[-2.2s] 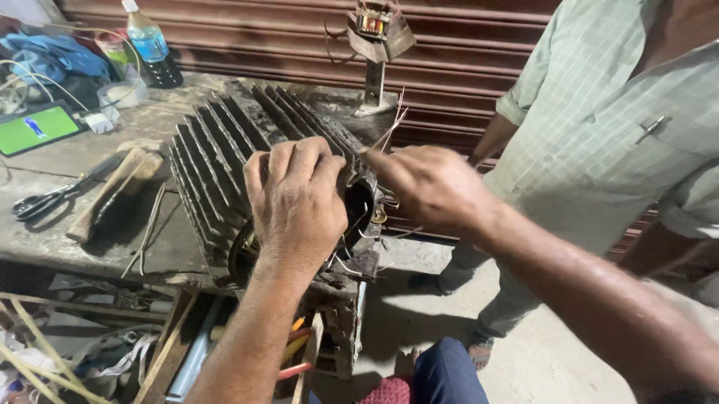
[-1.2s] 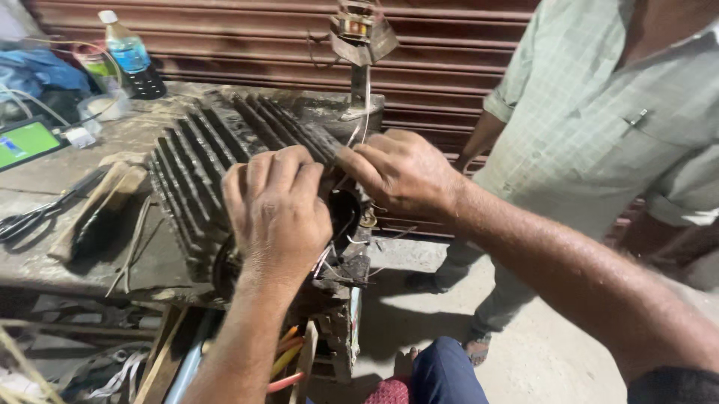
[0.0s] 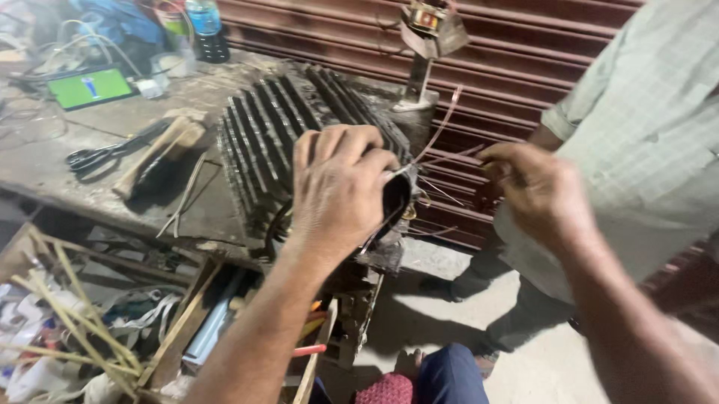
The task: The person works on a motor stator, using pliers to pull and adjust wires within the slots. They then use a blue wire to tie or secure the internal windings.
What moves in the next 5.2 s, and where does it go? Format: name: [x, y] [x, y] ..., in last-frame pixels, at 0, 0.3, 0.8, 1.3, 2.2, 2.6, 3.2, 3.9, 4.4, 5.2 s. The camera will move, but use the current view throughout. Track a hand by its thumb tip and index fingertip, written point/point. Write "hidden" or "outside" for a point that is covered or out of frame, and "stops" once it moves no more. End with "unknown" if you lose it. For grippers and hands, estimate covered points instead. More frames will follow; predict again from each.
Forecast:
flat metal scraper blade: hidden hidden hidden hidden [447, 276] [424, 276] [475, 367] hidden hidden hidden
copper lead wire with white sleeve: [444, 158] [436, 185] hidden hidden hidden hidden hidden hidden [421, 130] [411, 128]
left hand: [384, 169]/[388, 166] [384, 184]/[389, 176] [385, 186]/[388, 180] [371, 177]/[388, 178] [364, 197]/[376, 200] [364, 199]/[373, 199] [376, 178]/[381, 167] [369, 157]/[374, 153] [385, 158]/[384, 156] [379, 160]/[376, 158]
right hand: [495, 167]/[488, 158] [408, 195]/[404, 195] [553, 206]/[541, 208] [407, 204]/[415, 189] [410, 219]/[387, 215] [381, 210]/[374, 217] [445, 319]/[431, 298] [409, 162]/[401, 139] [507, 81]/[495, 75] [487, 103]/[479, 91]

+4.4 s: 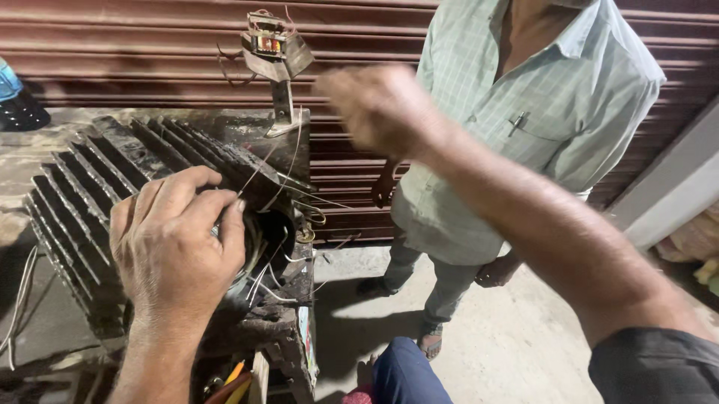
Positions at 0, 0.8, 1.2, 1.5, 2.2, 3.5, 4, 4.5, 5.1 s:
copper lead wire with white sleeve: [261, 166] [252, 165] [266, 164] [278, 163] [268, 153] [294, 157] [314, 190] [319, 201] [326, 215]
left hand: [231, 205]/[229, 204] [225, 210]/[220, 208] [229, 212]/[234, 193] [223, 210]/[227, 202] [229, 205]/[236, 204] [246, 210]/[241, 201] [236, 220]/[253, 215] [232, 216]/[256, 216] [246, 222]/[262, 217]
right hand: [328, 98]/[315, 95] [323, 120]/[311, 110] [291, 194]/[264, 176] [314, 130]/[304, 128] [326, 208]/[298, 187] [306, 218]/[287, 204] [298, 207]/[297, 199] [295, 222]/[315, 222] [298, 224]/[308, 220]

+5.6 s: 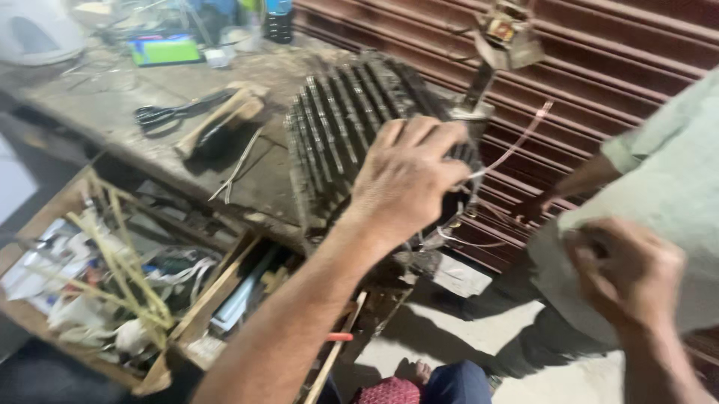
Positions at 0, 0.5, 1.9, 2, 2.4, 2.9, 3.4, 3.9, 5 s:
flat metal scraper blade: hidden hidden hidden hidden [441, 253] [552, 260] hidden hidden hidden
copper lead wire with white sleeve: hidden hidden hidden hidden hidden [484, 228] [476, 219] hidden [400, 194]
left hand: [445, 170]/[462, 179] [445, 168]/[462, 179] [448, 173]/[462, 181] [444, 171]/[458, 182] [444, 179]/[448, 181] [446, 178]/[452, 186] [440, 175]/[453, 188] [453, 170]/[446, 161] [385, 263]/[390, 257]
right hand: [558, 226]/[568, 227] [472, 203]/[486, 202] [549, 268]/[560, 268] [540, 269]/[547, 275] [465, 195]/[444, 212] [527, 236]/[541, 235] [501, 257]/[513, 247] [509, 358]/[510, 359] [478, 378]/[486, 384]

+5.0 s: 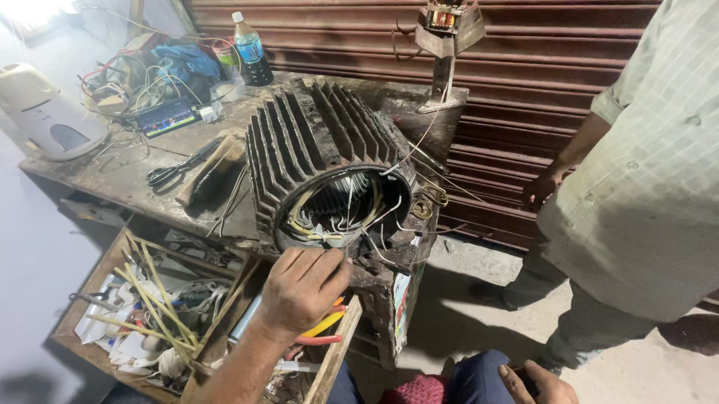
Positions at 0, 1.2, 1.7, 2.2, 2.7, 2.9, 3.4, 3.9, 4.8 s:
flat metal scraper blade: hidden hidden [405, 361] [330, 350] [257, 339] stops
copper lead wire with white sleeve: [349, 204] [349, 149] [357, 124] stops
left hand: [341, 270]/[344, 264] [363, 116]/[330, 67] [259, 275]/[254, 273] [209, 398]/[208, 393] [274, 359]/[267, 356] [270, 368]/[265, 366] outside [363, 380]/[359, 370] [352, 368]/[348, 359]
right hand: [501, 370]/[513, 375] [447, 402]/[451, 396] [414, 390]/[401, 374] [312, 381]/[296, 367] outside/[485, 398] [532, 338]/[546, 336] [513, 328]/[522, 325] [431, 324]/[427, 312] [470, 155]/[476, 145]

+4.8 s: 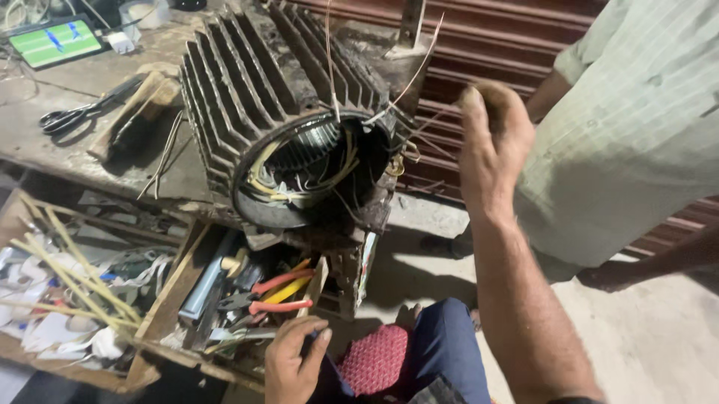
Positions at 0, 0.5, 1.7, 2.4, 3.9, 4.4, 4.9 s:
copper lead wire with white sleeve: [413, 76] [394, 107] [439, 108] stops
left hand: [325, 333]/[320, 324] [336, 286]/[331, 272] [358, 196]/[370, 169] [371, 184]/[375, 171] [374, 197]/[377, 175] [379, 181]/[395, 166] [381, 178]/[385, 161]
right hand: [457, 102]/[461, 92] [403, 83]/[415, 74] [407, 189]/[408, 178] [412, 198]/[412, 193] [404, 187]/[402, 180] [415, 193]/[415, 182] [519, 236]/[514, 237]

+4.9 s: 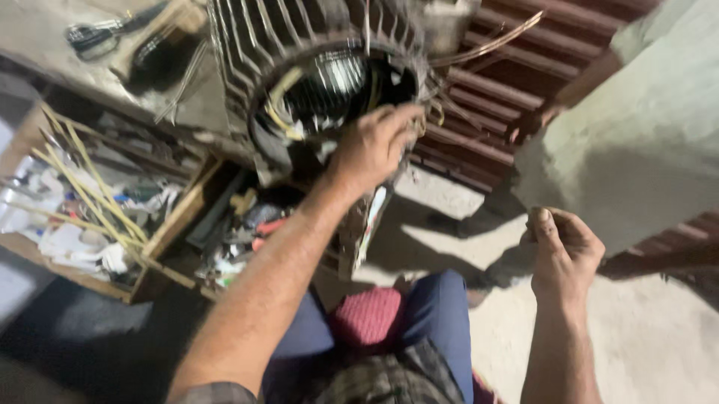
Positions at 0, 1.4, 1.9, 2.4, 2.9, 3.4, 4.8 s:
left hand: [412, 130]/[419, 112] [388, 218]/[405, 207] outside outside [370, 195]/[380, 171] [352, 180]/[360, 163] [373, 153]/[384, 146]
right hand: [544, 211]/[538, 212] [401, 218]/[400, 220] [318, 234]/[324, 237] [363, 248]/[372, 252] [430, 203]/[431, 203] [379, 184]/[388, 178] [412, 190]/[411, 181]

